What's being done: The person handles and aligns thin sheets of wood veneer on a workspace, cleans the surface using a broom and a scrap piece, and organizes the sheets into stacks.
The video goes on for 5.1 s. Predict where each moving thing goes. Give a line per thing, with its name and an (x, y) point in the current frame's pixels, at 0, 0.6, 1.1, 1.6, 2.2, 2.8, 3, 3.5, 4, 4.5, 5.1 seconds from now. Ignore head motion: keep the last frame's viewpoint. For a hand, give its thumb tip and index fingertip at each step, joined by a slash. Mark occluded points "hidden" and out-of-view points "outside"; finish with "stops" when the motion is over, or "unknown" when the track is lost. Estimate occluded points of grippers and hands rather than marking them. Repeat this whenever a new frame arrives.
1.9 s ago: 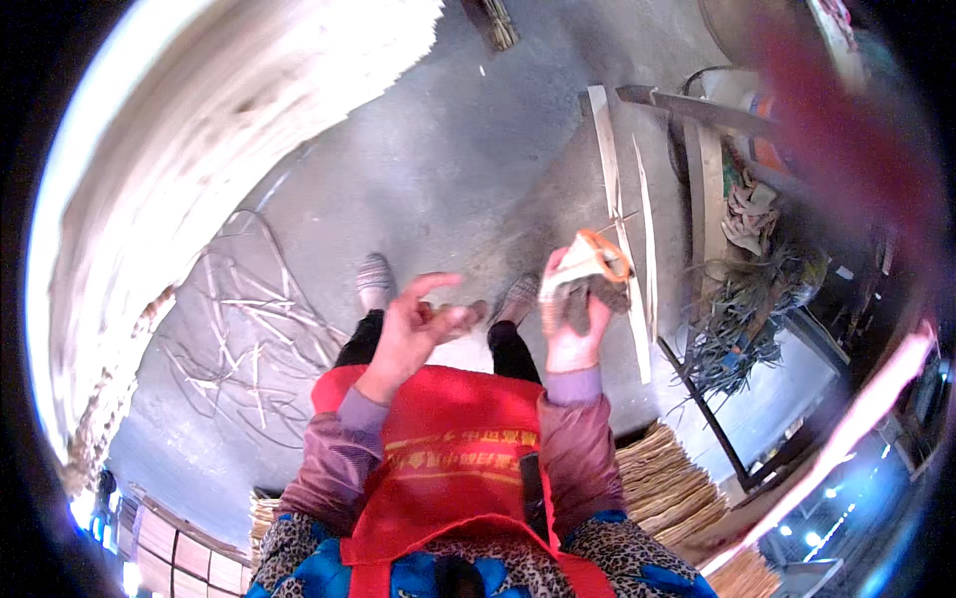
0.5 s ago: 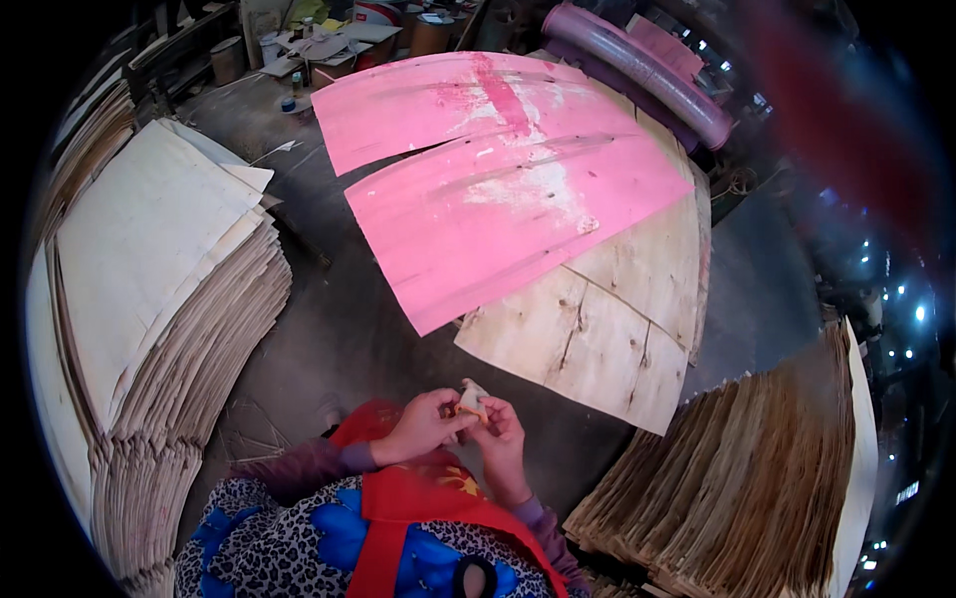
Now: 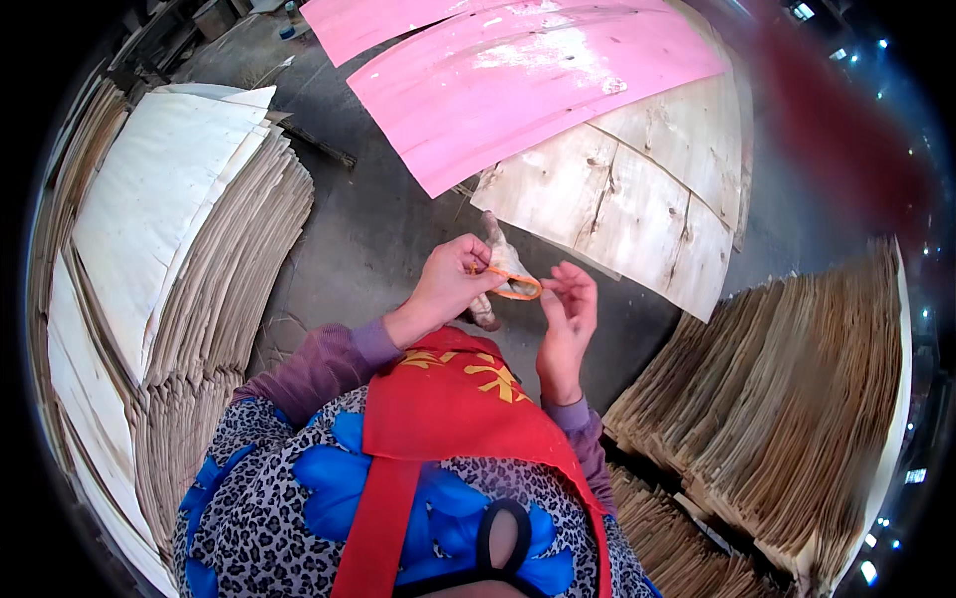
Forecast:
left hand: (500, 276)/(491, 265) (471, 283)/(466, 269) (496, 308)/(493, 310) (553, 296)/(549, 288) (560, 315)/(556, 307) (582, 323)/(576, 315) (587, 332)/(582, 326) (563, 317)/(553, 306) (526, 297)/(521, 294) (575, 380)/(569, 381) (652, 230)/(653, 249)
right hand: (547, 293)/(563, 270) (477, 300)/(484, 301) (560, 262)/(508, 246) (540, 273)/(532, 258) (629, 252)/(547, 221) (654, 268)/(627, 233) (684, 273)/(617, 188) (547, 245)/(554, 245) (490, 304)/(491, 293) (519, 356)/(532, 337) (677, 283)/(659, 273)

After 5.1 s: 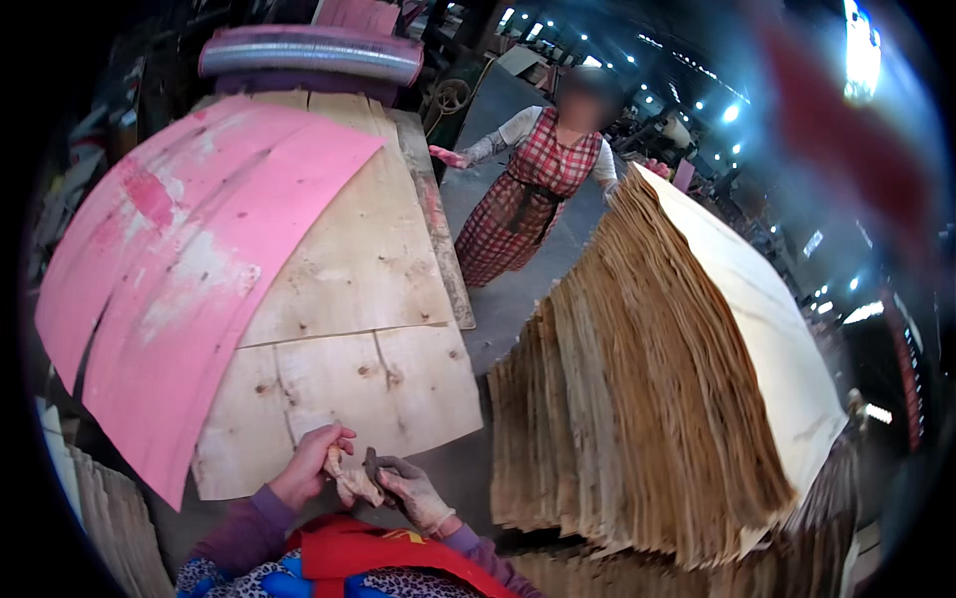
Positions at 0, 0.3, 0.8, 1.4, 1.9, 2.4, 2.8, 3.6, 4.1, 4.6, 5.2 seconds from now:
left hand: (337, 425)/(353, 439) (343, 382)/(376, 397) (327, 345)/(323, 341) (388, 343)/(391, 342) (391, 350)/(396, 349) (389, 368)/(379, 363) (365, 348)/(400, 364) (417, 316)/(418, 307) (423, 299)/(428, 315) (404, 302)/(422, 316) (399, 319)/(413, 330)
right hand: (381, 472)/(368, 463) (415, 391)/(405, 394) (427, 343)/(419, 349) (398, 326)/(388, 343) (403, 348)/(396, 345) (413, 348)/(415, 350) (406, 366)/(408, 358) (411, 368)/(407, 361) (424, 352)/(425, 353) (420, 362)/(418, 365) (421, 378)/(420, 376)

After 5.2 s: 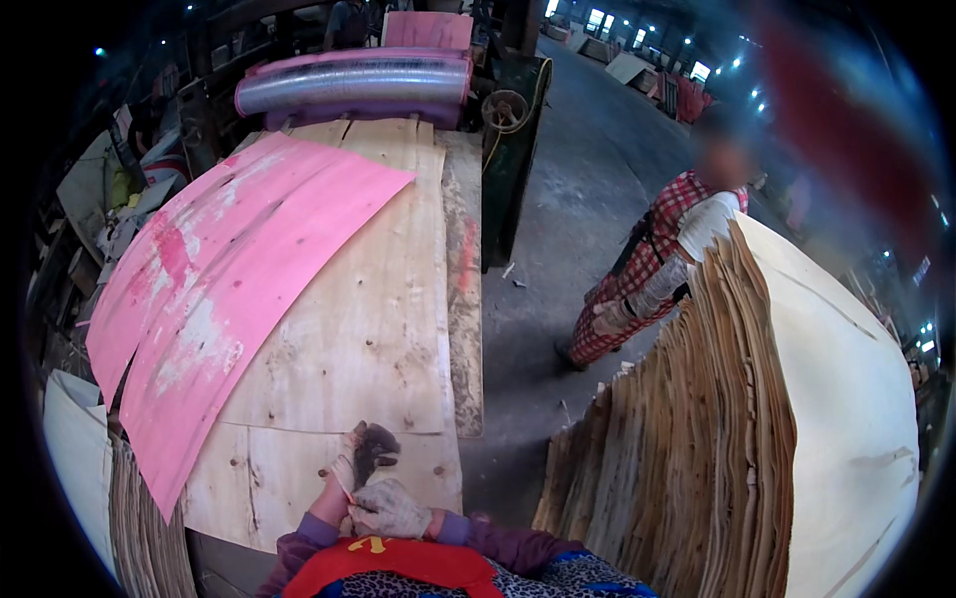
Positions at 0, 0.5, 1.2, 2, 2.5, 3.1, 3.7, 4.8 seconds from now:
pink split veneer sheet: (212, 281) (212, 281) (212, 281) (212, 281) (212, 281) (212, 281) (212, 281) (189, 367)
left hand: (369, 429)/(387, 442) (380, 474)/(379, 465) (374, 484)/(370, 465) (262, 493)/(267, 482) (167, 452)/(160, 439) (102, 394)/(115, 397) (88, 369)/(91, 369) (126, 420)/(148, 416)
right hand: (355, 515)/(361, 508) (354, 529)/(357, 518) (358, 489)/(370, 479) (205, 535)/(208, 519) (187, 488)/(199, 471) (206, 483)/(213, 475) (139, 439)/(149, 422) (329, 498)/(325, 481)

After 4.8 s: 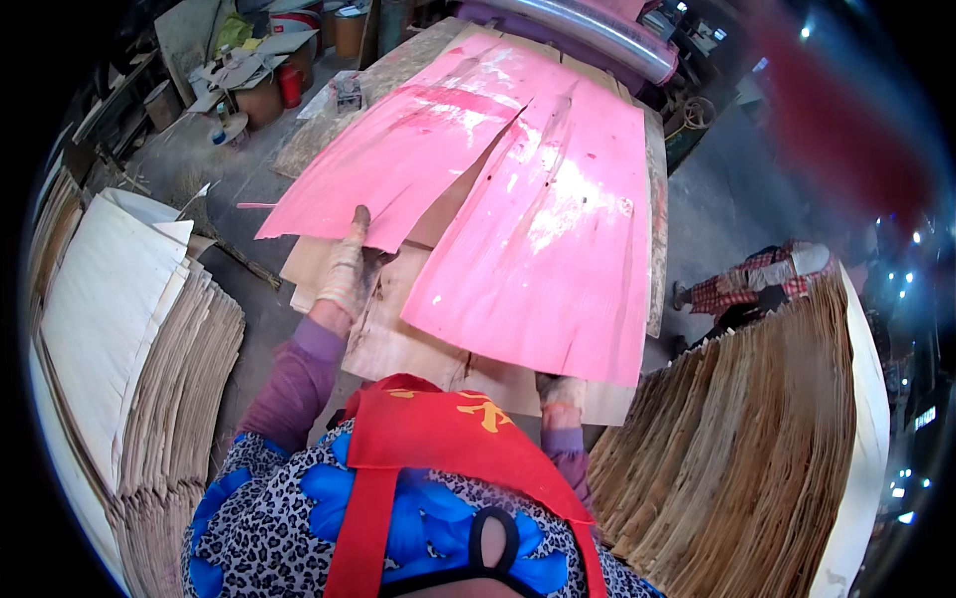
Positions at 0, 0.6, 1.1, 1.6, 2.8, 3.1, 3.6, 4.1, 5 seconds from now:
pink split veneer sheet: (508, 187) (532, 170) (517, 161) (500, 160) (505, 177) (500, 178) (501, 191) (505, 150) (497, 122)
left hand: (364, 211)/(384, 220) (397, 129)/(393, 118) (461, 186)/(459, 172) (400, 247)/(401, 241) (419, 271)/(420, 268) (419, 271)/(422, 268) (426, 274)/(432, 264) (419, 277)/(422, 260) (404, 308)/(408, 291)
right hand: (583, 350)/(568, 337) (712, 309)/(702, 296) (646, 295)/(623, 276) (636, 198)/(601, 183) (581, 256)/(582, 258) (653, 222)/(649, 220) (573, 283)/(573, 282) (548, 208)/(541, 210) (537, 174)/(531, 176)

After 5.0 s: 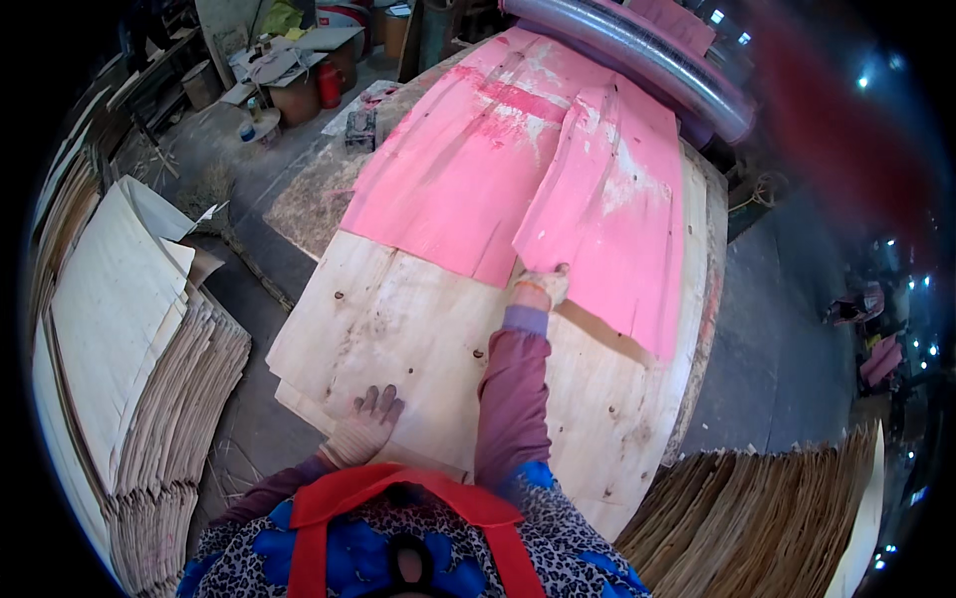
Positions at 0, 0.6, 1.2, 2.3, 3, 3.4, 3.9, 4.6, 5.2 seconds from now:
pink split veneer sheet: (538, 164) (517, 188) (522, 178) (647, 112) (574, 112) (594, 89) (577, 85) (550, 72) hidden
left hand: (389, 423)/(396, 404) (373, 455)/(374, 433) (398, 288)/(400, 294) unknown
right hand: (570, 264)/(563, 261) (630, 293)/(622, 294) (646, 303)/(638, 294) (729, 293)/(720, 286) (683, 274)/(677, 269) (693, 248)/(690, 248) (705, 178)/(695, 182) (551, 187)/(579, 168) (552, 190)/(579, 171)

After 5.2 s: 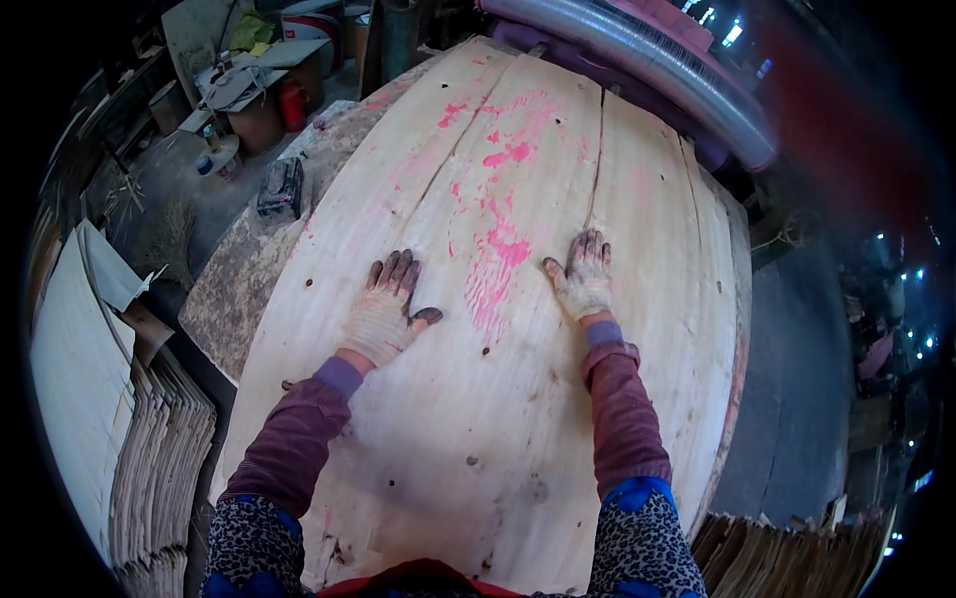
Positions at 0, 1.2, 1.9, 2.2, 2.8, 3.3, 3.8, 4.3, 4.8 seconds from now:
pale veneer sheet with pink stains: (485, 306) (485, 306) (485, 306) (525, 311) (525, 319) (533, 343) (538, 303) (555, 243) (588, 170)
left hand: (433, 314)/(414, 261) (359, 513)/(345, 470) (345, 530)/(332, 489) (341, 529)/(329, 488) (328, 530)/(311, 501) (263, 454)/(284, 440) (262, 388)/(275, 379) (306, 298)/(319, 301) (426, 235)/(400, 219)
right hand: (548, 263)/(586, 233) (545, 591)/(582, 567) (576, 556)/(591, 555) (595, 536)/(589, 540) (669, 566)/(656, 539) (644, 567)/(639, 548) (636, 530)/(633, 515) (686, 458)/(686, 445) (675, 386)/(683, 377)

